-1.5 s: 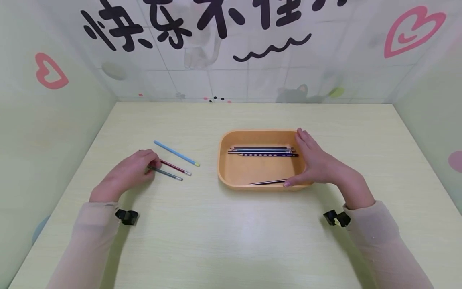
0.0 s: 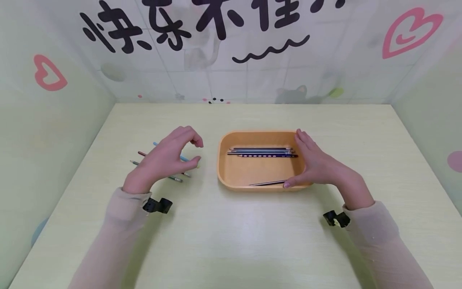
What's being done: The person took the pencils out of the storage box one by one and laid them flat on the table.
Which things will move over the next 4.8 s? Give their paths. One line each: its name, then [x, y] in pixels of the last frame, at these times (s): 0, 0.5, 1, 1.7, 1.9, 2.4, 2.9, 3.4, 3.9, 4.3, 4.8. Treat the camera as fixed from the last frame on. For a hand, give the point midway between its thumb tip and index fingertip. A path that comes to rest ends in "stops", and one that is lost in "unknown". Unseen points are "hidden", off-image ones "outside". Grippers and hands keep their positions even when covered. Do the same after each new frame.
dark blue pencil with pale dots: [263, 156] [263, 156] [263, 156] [263, 156] [263, 156] [262, 157] [261, 166] [259, 171] [264, 167] [260, 160] [237, 160]
left hand: [193, 153] [222, 155] [241, 162] [249, 164] [248, 163] [246, 159] [243, 165] [242, 168] [244, 162] [234, 154] [213, 157]

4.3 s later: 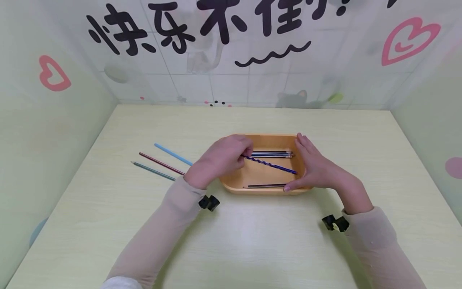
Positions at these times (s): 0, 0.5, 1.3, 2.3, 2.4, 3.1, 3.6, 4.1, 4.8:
dark blue pencil with pale dots: [261, 162] [239, 162] [187, 183] [159, 190] [155, 188] [152, 182] stops
left hand: [236, 156] [215, 158] [167, 180] [139, 188] [136, 186] [134, 177] [145, 168] [167, 160] [198, 154]

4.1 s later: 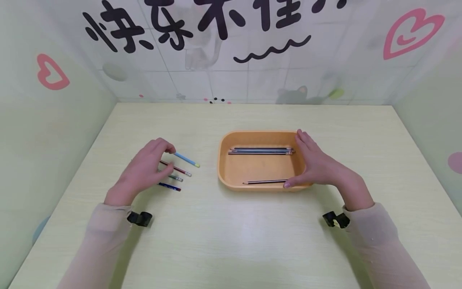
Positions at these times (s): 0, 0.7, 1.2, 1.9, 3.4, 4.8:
black striped pencil with white eraser: [260, 153] [260, 153] [260, 153] [260, 153] [259, 164] [215, 161]
left hand: [166, 158] [197, 151] [218, 151] [243, 156] [244, 162] [201, 161]

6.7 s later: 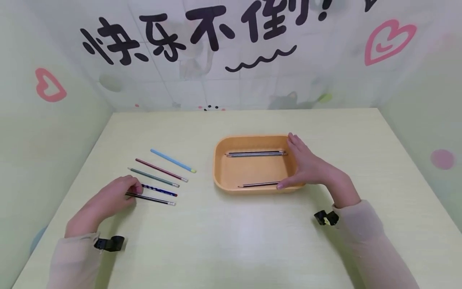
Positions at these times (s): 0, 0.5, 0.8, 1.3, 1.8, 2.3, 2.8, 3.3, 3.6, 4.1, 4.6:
black striped pencil with sharp tip: [269, 184] [269, 184] [269, 184] [269, 184] [269, 184] [269, 187] [267, 187] [261, 178] [254, 169] [246, 167] [216, 170]
left hand: [132, 196] [152, 182] [184, 175] [227, 175] [248, 187] [254, 188] [252, 187] [245, 180] [239, 172] [226, 169] [200, 172]

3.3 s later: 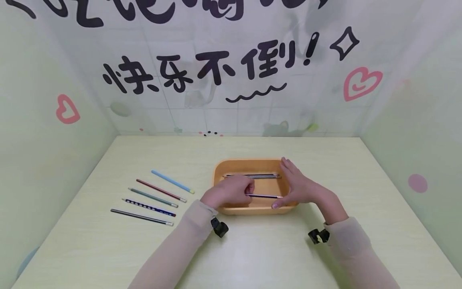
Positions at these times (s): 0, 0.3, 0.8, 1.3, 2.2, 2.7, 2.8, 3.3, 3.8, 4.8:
black striped pencil with sharp tip: [258, 196] [251, 187] [244, 184] [217, 186] [156, 208] [139, 221] [136, 223] [136, 228] stops
left hand: [243, 197] [237, 189] [226, 184] [203, 187] [145, 209] [129, 222] [128, 224] [126, 227] [126, 227] [151, 208]

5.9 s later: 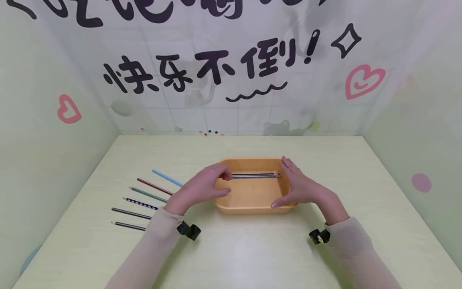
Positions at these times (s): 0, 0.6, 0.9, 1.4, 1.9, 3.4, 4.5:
blue-grey striped pencil: [253, 177] [253, 177] [253, 177] [252, 178] [250, 188] [252, 179] [227, 175]
left hand: [224, 185] [245, 179] [247, 181] [243, 182] [236, 187] [235, 178] [212, 174]

